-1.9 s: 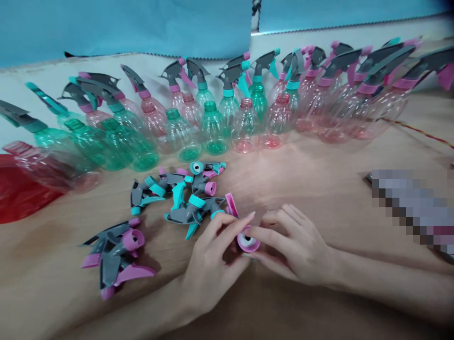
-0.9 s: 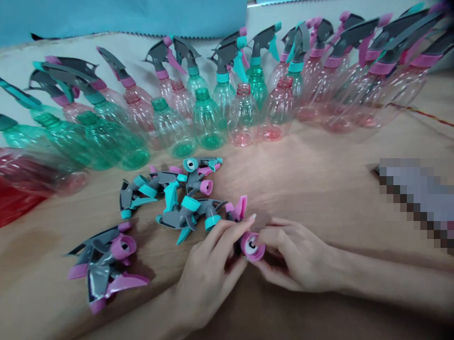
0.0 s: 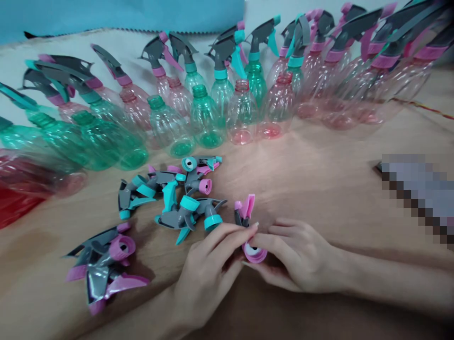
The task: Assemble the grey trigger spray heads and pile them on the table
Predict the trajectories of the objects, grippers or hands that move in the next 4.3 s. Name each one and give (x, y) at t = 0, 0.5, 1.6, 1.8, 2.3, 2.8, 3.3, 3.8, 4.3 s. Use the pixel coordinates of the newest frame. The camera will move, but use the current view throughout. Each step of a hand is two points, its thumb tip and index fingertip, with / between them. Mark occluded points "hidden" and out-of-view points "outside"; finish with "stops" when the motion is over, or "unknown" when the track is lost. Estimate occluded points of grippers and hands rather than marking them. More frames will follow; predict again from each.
white ring gasket: (253, 249) (255, 251) (257, 253) (258, 253) (260, 257) (257, 249) (257, 250) (265, 257) (268, 248)
left hand: (241, 247)/(258, 233) (242, 248)/(261, 233) (241, 250)/(263, 235) (241, 251)/(264, 237) (246, 252)/(263, 241) (244, 248)/(261, 231) stops
right hand: (257, 256)/(251, 248) (260, 259)/(256, 255) (260, 260)/(257, 264) (261, 258)/(258, 265) (261, 262)/(263, 264) (257, 258)/(267, 266) (256, 257)/(262, 260) (261, 276)/(264, 271) (273, 271)/(272, 272)

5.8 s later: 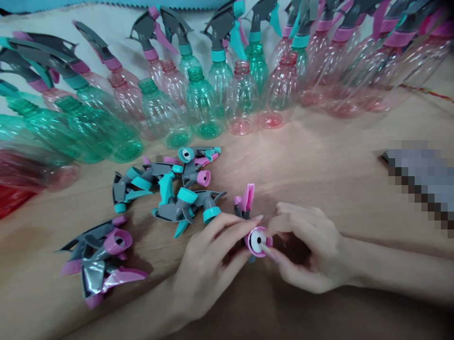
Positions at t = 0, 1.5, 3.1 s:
grey spray head with pink trigger: (248, 222) (245, 227) (350, 159)
white ring gasket: (258, 240) (260, 240) (351, 163)
left hand: (250, 242)/(262, 225) (247, 242)/(260, 216) (232, 216)/(246, 211)
right hand: (273, 249)/(266, 245) (277, 243)/(276, 249) (313, 158)/(300, 154)

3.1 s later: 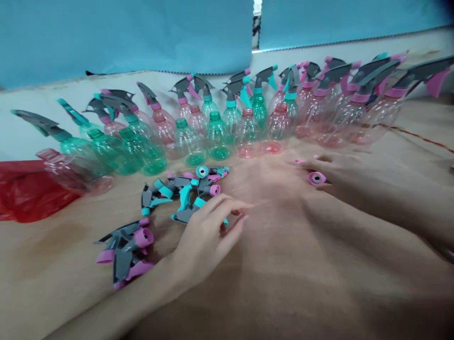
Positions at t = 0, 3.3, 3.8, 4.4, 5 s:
grey spray head with teal trigger: (211, 174) (266, 237) (264, 225) (255, 229) (253, 230)
right hand: (301, 176)/(292, 173) (270, 238)/(251, 227) (270, 228)/(260, 211) (264, 235)/(263, 217) (267, 247)/(261, 246)

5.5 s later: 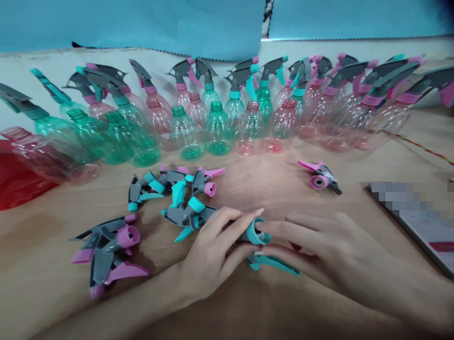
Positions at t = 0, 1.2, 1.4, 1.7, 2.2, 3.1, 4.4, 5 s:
grey spray head with teal trigger: (254, 243) (260, 257) (259, 244) (264, 252) (264, 253) (260, 246) stops
left hand: (255, 243)/(263, 215) (266, 254)/(275, 225) (262, 249)/(267, 215) (261, 258)/(271, 230) (260, 256)/(267, 235) (261, 253)/(260, 227) (268, 255)/(264, 221) (263, 252)/(261, 221)
right hand: (271, 253)/(258, 239) (272, 264)/(268, 250) (279, 248)/(273, 237) (282, 250)/(290, 246) (277, 246)/(284, 244) (281, 248)/(280, 244) (282, 241)/(287, 235) (283, 246)/(288, 237)

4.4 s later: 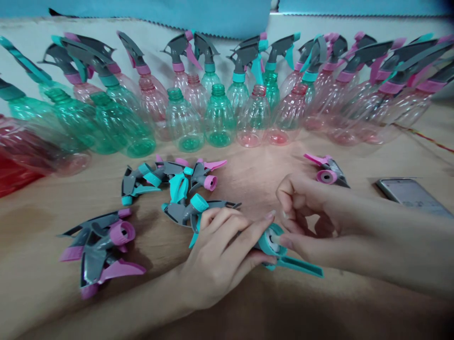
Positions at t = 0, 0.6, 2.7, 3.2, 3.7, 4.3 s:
grey spray head with teal trigger: (269, 247) (268, 247) (271, 252) (272, 255) (274, 257) (276, 257)
left hand: (276, 257)/(271, 219) (270, 254)/(268, 219) (275, 261)/(270, 230) (274, 263)/(269, 231) (273, 262)/(272, 229) (273, 266)/(275, 230)

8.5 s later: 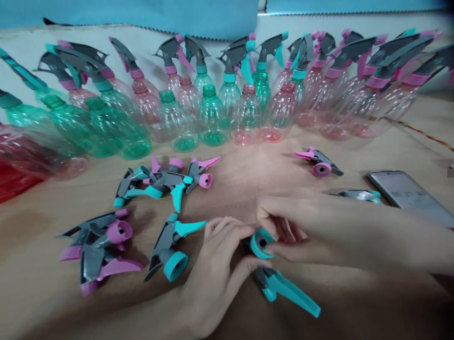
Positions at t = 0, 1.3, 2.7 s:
grey spray head with teal trigger: (260, 263) (259, 263) (257, 253)
left hand: (268, 258)/(265, 243) (265, 256)/(260, 246) (266, 254)/(264, 228)
right hand: (272, 252)/(283, 240) (286, 263)/(272, 264) (275, 216)/(277, 216)

